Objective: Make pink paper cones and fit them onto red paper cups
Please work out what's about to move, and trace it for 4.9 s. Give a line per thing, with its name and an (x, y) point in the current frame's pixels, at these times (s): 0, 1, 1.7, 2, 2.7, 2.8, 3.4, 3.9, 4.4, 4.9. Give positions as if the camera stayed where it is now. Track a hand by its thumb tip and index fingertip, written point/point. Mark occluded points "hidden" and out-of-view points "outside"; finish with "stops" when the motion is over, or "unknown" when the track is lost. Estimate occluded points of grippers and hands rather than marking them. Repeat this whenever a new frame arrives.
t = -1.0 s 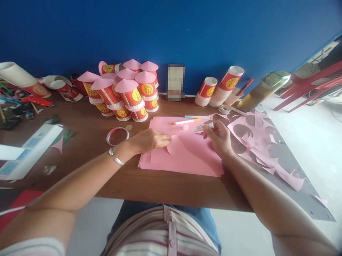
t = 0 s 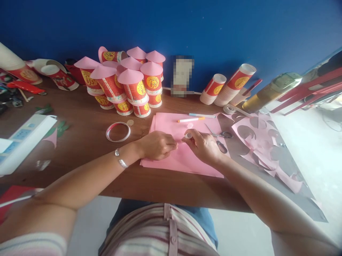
clear glue tube: (186, 137) (189, 134) (185, 138) (189, 133) (186, 135) (188, 133) (187, 138) (208, 123) (200, 129) (196, 131)
right hand: (185, 137)/(186, 139) (187, 135)/(189, 136) (183, 138)/(185, 140) (189, 133)/(190, 134) (185, 135)/(186, 136) (186, 134)/(187, 134) (185, 138)/(187, 140) (212, 121)/(209, 125) (210, 123)/(202, 128) (206, 127)/(202, 134)

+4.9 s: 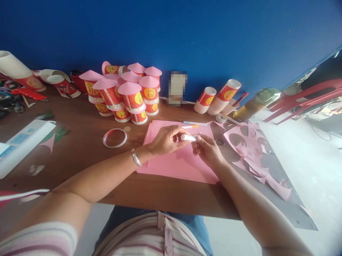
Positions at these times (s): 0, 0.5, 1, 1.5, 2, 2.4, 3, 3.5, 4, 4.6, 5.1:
clear glue tube: (189, 138) (190, 136) (201, 129) (200, 128) (193, 132) (191, 134) (189, 135) (190, 137) hidden hidden hidden
pink paper circle (cone): hidden hidden (178, 144) (178, 144) (178, 144) (178, 144) (178, 145) (178, 146) (180, 144) (187, 134) (190, 139)
left hand: (189, 140)/(187, 136) (191, 138)/(181, 138) (186, 136)/(186, 124) (184, 129)/(182, 128) (185, 129)/(181, 127) (187, 133)/(182, 130) (171, 155)/(175, 142) (171, 154)/(173, 144) (171, 153)/(173, 144) (188, 140)/(181, 131) (188, 133)/(180, 136)
right hand: (198, 135)/(195, 141) (195, 141)/(197, 138) (205, 132)/(206, 133) (205, 130)/(205, 131) (197, 134)/(199, 133) (195, 134)/(196, 135) (197, 135)/(197, 131) (193, 139)/(190, 136) (190, 141)/(188, 138) (189, 138)/(191, 144) (194, 138)/(196, 143)

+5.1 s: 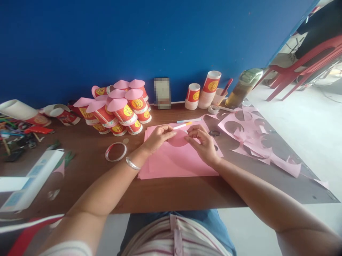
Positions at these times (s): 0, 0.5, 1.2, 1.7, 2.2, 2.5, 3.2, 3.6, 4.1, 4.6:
pink paper circle (cone): (179, 138) (180, 142) (178, 145) (178, 143) (179, 144) (178, 144) (178, 145) (180, 143) (182, 137) (176, 143)
left hand: (178, 132)/(173, 137) (181, 137)/(175, 142) (183, 139)/(176, 144) (182, 136)/(175, 142) (184, 138)/(177, 144) (182, 136)/(175, 142) (181, 134)/(173, 140) (185, 137)/(178, 141) (180, 134)/(178, 137) (177, 134)/(174, 138)
right hand: (184, 136)/(189, 140) (183, 139)/(187, 139) (180, 144)/(182, 132) (178, 144)/(181, 132) (177, 146)/(179, 133) (179, 140)/(180, 132) (180, 142)/(180, 131) (180, 142)/(182, 131) (185, 136)/(186, 127) (187, 133)/(183, 139)

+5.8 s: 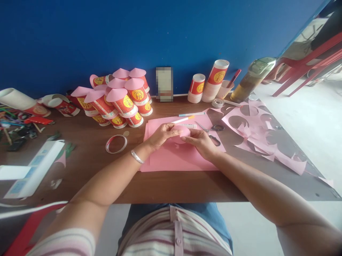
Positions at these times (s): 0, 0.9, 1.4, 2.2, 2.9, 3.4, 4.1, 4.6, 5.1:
pink paper circle (cone): (181, 134) (179, 132) (179, 130) (182, 132) (180, 134) (173, 123) (165, 129) (165, 130) (160, 130)
left hand: (184, 132)/(181, 134) (178, 125)/(176, 129) (177, 124)/(176, 126) (181, 128)/(180, 130) (178, 127)/(175, 130) (171, 117)/(166, 120) (159, 125)/(157, 124) (159, 125)/(156, 126) (155, 124)/(152, 124)
right hand: (181, 137)/(179, 138) (184, 135)/(185, 133) (194, 123)/(186, 135) (182, 135)/(182, 137) (187, 129)/(185, 136) (188, 128)/(187, 134) (187, 136)/(181, 139) (210, 135)/(208, 128) (221, 139)/(216, 134)

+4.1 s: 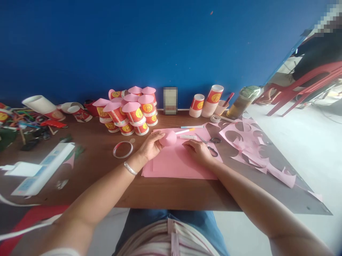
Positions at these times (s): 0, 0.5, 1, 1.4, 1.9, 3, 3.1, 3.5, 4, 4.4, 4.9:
black-handled scissors: (211, 144) (205, 142) (212, 146) (201, 142) (175, 141) (175, 143) stops
right hand: (187, 146)/(182, 148) (208, 146)/(206, 140) (218, 151)/(214, 146) (200, 149)/(198, 140) (177, 148)/(173, 145) (178, 150)/(173, 146) stops

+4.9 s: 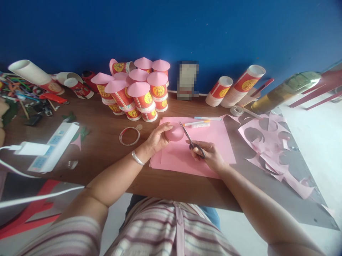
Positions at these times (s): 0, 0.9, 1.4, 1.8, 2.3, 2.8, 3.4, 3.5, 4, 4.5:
black-handled scissors: (192, 144) (195, 142) (231, 127) (210, 133) (226, 144) (205, 152) (202, 155) stops
right hand: (193, 146)/(184, 142) (196, 145)/(188, 141) (229, 127)/(224, 123) (205, 135)/(211, 131) (228, 149)/(226, 143) (214, 158)/(205, 150) (187, 128)/(185, 131) (184, 125)/(182, 132) (188, 125)/(186, 135) (184, 129)/(182, 136)

